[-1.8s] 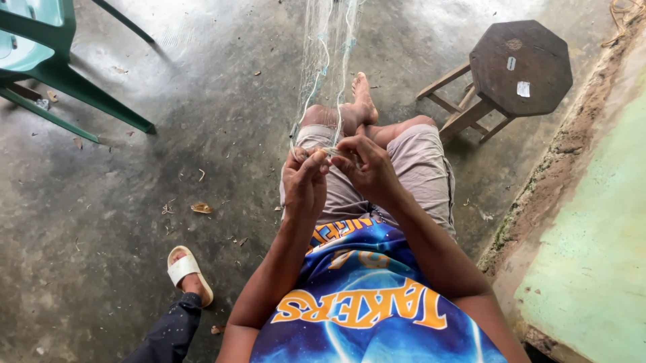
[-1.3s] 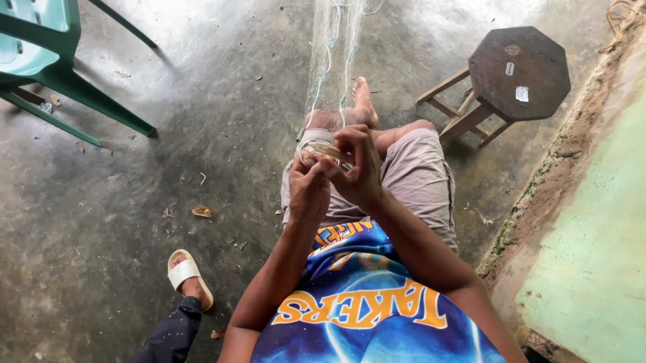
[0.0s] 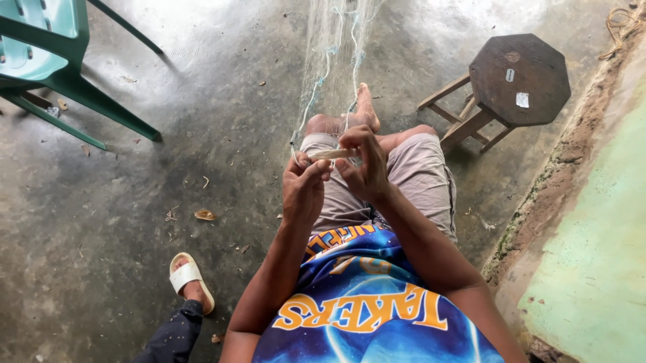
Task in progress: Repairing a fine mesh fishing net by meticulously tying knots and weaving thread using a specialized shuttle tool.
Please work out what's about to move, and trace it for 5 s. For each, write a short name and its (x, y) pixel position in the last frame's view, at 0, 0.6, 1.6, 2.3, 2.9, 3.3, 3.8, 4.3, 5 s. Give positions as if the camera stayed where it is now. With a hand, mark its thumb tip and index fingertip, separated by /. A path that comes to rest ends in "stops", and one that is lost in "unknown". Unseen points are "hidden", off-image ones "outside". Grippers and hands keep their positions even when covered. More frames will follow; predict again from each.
fine mesh fishing net: (332, 73) (340, 73) (337, 85) (335, 107) (323, 95) stops
slim netting shuttle: (333, 154) (318, 153) (364, 182) (347, 223) (380, 179) (347, 183) (341, 175) (346, 175) (348, 182)
left hand: (326, 162)/(306, 163) (339, 155)/(323, 160) (337, 171)/(313, 168) (329, 206)/(310, 203) (299, 175)/(299, 174) (295, 178)/(297, 174) (305, 172)/(299, 164) (305, 165)/(301, 157) (308, 163)/(300, 162)
right hand: (338, 158)/(339, 143) (311, 158)/(318, 144) (345, 190)/(341, 186) (340, 228)/(337, 231) (367, 183)/(365, 178) (331, 176)/(324, 172) (324, 177)/(323, 170) (331, 162)/(327, 162) (329, 170)/(324, 170)

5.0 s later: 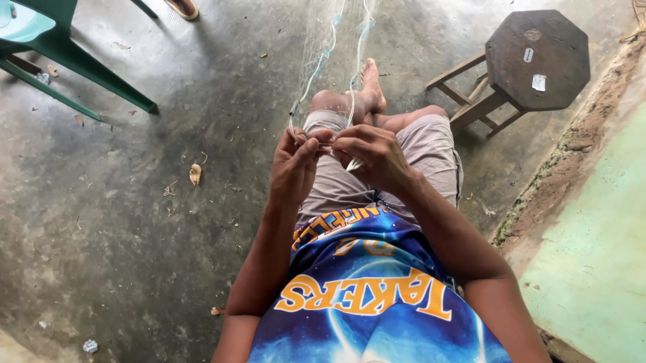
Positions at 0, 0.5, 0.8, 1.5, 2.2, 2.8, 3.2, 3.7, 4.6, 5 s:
fine mesh fishing net: (333, 66) (333, 66) (339, 66) (326, 67) (315, 70) (324, 70) (320, 69) (327, 62) (327, 63) (313, 65)
slim netting shuttle: (355, 163) (356, 164) (350, 170) (352, 153) (331, 134) (336, 146) (342, 152) (351, 154) (365, 141) (356, 146)
left hand: (314, 142)/(305, 140) (320, 145)/(308, 138) (320, 140)/(319, 130) (319, 144)/(307, 141) (308, 143)/(297, 141) (319, 148)/(307, 141) (317, 150)/(307, 142) (314, 142)/(305, 137) (323, 148)/(312, 149) (316, 143)/(305, 149)
right hand: (336, 150)/(331, 149) (332, 145)/(329, 147) (327, 155)/(327, 152) (324, 143)/(326, 141) (336, 133)/(330, 126) (334, 145)/(336, 145) (344, 152)/(349, 151) (320, 146)/(320, 139) (335, 150)/(335, 152) (324, 147)/(329, 144)

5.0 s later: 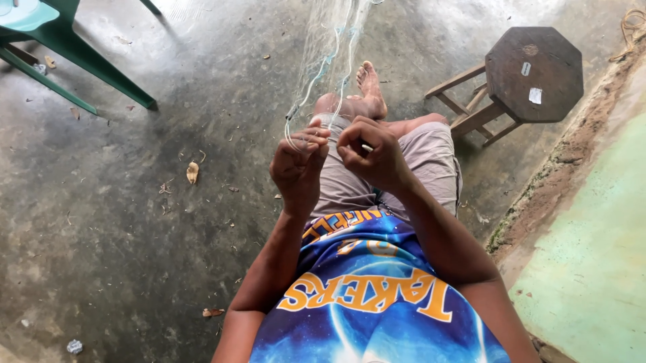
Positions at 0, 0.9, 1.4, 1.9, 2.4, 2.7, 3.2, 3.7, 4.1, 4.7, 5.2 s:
fine mesh fishing net: (330, 67) (338, 60) (329, 68) (328, 67) (337, 64) (338, 63) (323, 66) (321, 67) (321, 62) (332, 40) (334, 56)
slim netting shuttle: (366, 148) (364, 141) (352, 135) (340, 128) (350, 155) (350, 157) (377, 145) (369, 114) (361, 116) (236, 116) (302, 146)
left hand: (329, 143)/(318, 149) (332, 145)/(318, 142) (318, 142)/(306, 138) (319, 142)/(308, 138) (325, 145)/(314, 140) (315, 143)/(315, 141) (295, 136)/(298, 135) (311, 138)/(300, 139) (314, 143)/(301, 145) (331, 149)/(314, 136) (321, 144)/(307, 140)
right hand: (335, 148)/(340, 145) (336, 143)/(339, 140) (350, 133)/(334, 126) (334, 137)/(342, 126) (330, 165)/(332, 148) (332, 162)/(323, 164) (379, 146)/(370, 140) (364, 102)/(359, 100) (351, 106)/(347, 105) (246, 122)/(242, 125) (304, 151)/(290, 146)

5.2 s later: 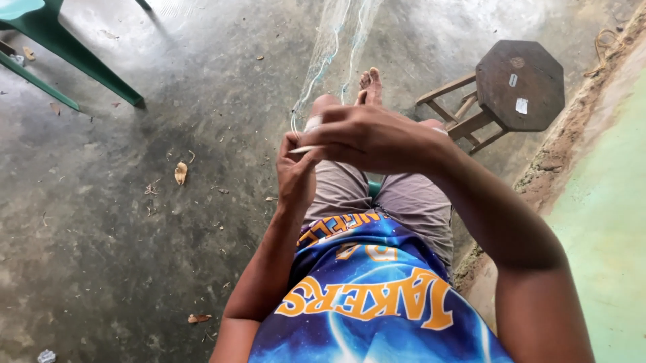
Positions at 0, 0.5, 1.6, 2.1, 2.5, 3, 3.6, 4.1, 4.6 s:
fine mesh fishing net: (337, 61) (354, 62) (366, 59) (367, 65) (365, 75) (352, 83) (344, 75) (339, 81) (347, 77)
slim netting shuttle: (311, 148) (363, 144) (364, 155) (396, 208) (382, 229) (377, 224) (404, 201) (406, 195) (401, 209)
left hand: (322, 148)/(308, 143) (344, 152)/(328, 145) (365, 159)/(350, 150) (362, 154)/(348, 145) (356, 159)/(344, 148) (338, 163)/(329, 158) (334, 160)/(322, 159) (331, 164)/(319, 163) (333, 167)/(320, 167)
right hand: (314, 153)/(299, 149) (366, 147)/(364, 138) (350, 156)/(352, 144) (393, 217)/(383, 202) (380, 235)/(365, 224) (382, 224)/(365, 224) (416, 201)/(399, 194) (412, 193)/(394, 187) (416, 204)/(398, 193)

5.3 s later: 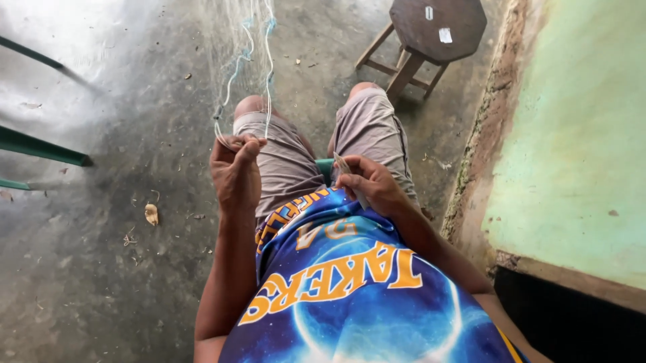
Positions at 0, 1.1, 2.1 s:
slim netting shuttle: (352, 182) (339, 174) (340, 189)
left hand: (256, 142)/(240, 145) (260, 129)/(244, 137) (259, 128)/(241, 137)

